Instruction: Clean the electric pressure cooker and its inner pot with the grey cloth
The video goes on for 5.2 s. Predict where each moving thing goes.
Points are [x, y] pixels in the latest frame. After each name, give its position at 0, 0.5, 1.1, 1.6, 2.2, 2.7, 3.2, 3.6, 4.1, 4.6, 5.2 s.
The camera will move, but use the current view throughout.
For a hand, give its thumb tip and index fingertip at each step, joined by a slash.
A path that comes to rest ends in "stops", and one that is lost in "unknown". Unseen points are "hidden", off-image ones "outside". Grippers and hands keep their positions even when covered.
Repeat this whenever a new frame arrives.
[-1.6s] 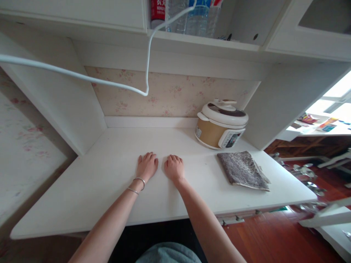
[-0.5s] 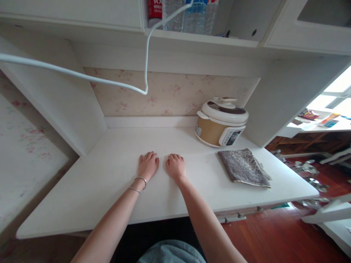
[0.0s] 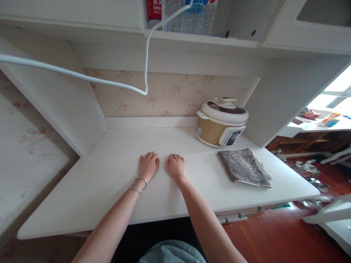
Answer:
gold and white electric pressure cooker: [222, 124] [222, 124] [222, 121] [221, 120] [200, 123] [168, 124] [137, 125] [131, 125] [131, 125] [129, 125] [127, 125]
left hand: [158, 159]/[158, 155] [163, 152]/[164, 153] [208, 113]/[207, 119] [205, 114]/[204, 117] [179, 112]/[177, 114] unknown

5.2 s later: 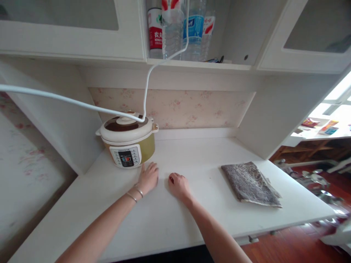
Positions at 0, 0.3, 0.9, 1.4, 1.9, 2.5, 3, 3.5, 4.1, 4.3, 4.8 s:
folded grey patterned cloth: [251, 184] [251, 184] [216, 182] [187, 181] [121, 197] [113, 197] [93, 204] stops
left hand: [156, 172]/[160, 169] [157, 196]/[160, 187] [154, 197]/[158, 188] [158, 212]/[165, 209] [157, 224]/[162, 228] [141, 196]/[144, 186] [142, 189]/[146, 185] [176, 183]/[178, 187] [174, 183]/[175, 187] stops

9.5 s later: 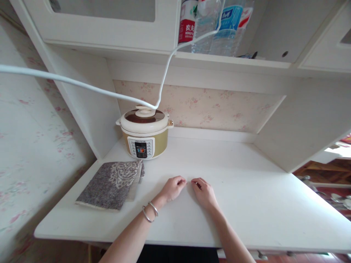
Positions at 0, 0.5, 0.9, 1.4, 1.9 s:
gold and white electric pressure cooker: [145, 134] [145, 134] [145, 134] [146, 132] [165, 136]
left hand: [186, 182]/[187, 186] [185, 180]/[187, 184] [185, 179]/[186, 185] [184, 175]/[185, 182] [183, 174]/[184, 180]
right hand: [195, 183]/[191, 183] [193, 181]/[190, 181] [178, 133]/[178, 133] [169, 118]/[169, 123] [187, 124]/[188, 128]

